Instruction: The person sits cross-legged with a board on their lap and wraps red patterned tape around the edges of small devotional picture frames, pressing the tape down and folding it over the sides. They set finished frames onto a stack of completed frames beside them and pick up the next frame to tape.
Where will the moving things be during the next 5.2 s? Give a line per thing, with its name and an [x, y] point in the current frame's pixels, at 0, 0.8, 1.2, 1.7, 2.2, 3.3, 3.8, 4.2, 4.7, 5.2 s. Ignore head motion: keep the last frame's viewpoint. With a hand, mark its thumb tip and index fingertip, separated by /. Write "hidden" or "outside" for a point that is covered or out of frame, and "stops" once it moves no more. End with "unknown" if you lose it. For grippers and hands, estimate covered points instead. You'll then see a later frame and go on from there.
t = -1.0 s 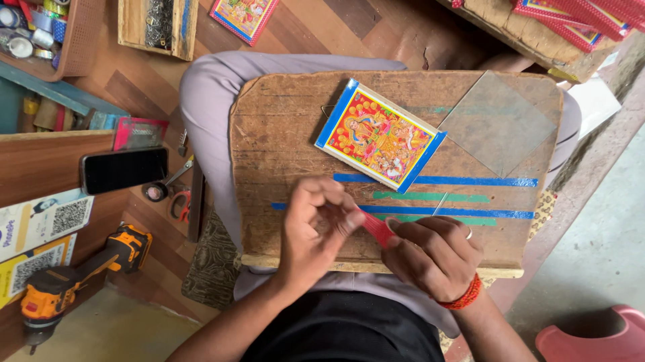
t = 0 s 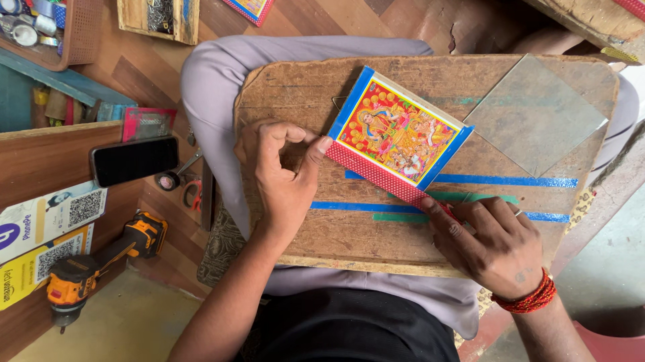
blue-edged devotional picture frame: [398, 134] [398, 134] [398, 134] [398, 134] [410, 126] [411, 121] [405, 122] [402, 128] [413, 150] [403, 170]
red patterned tape roll: [445, 211] [446, 209] [447, 206] [447, 200] [448, 200] [464, 196] [455, 203] [448, 208] [439, 215] [422, 226]
left hand: [330, 139]/[305, 138] [332, 140]/[308, 144] [331, 141]/[302, 99] [379, 144]/[361, 104] [357, 149]/[361, 125] [366, 141]/[365, 124] [364, 143]/[367, 123] [416, 171]/[372, 85] [385, 142]/[365, 72] [387, 102]/[426, 87]
right hand: [439, 226]/[424, 196] [441, 218]/[423, 193] [442, 223]/[423, 190] [445, 222]/[424, 187] [442, 224]/[445, 190] [482, 149]/[472, 131] [420, 175]/[444, 122] [430, 180]/[454, 131] [435, 209]/[465, 146] [436, 225]/[427, 168]

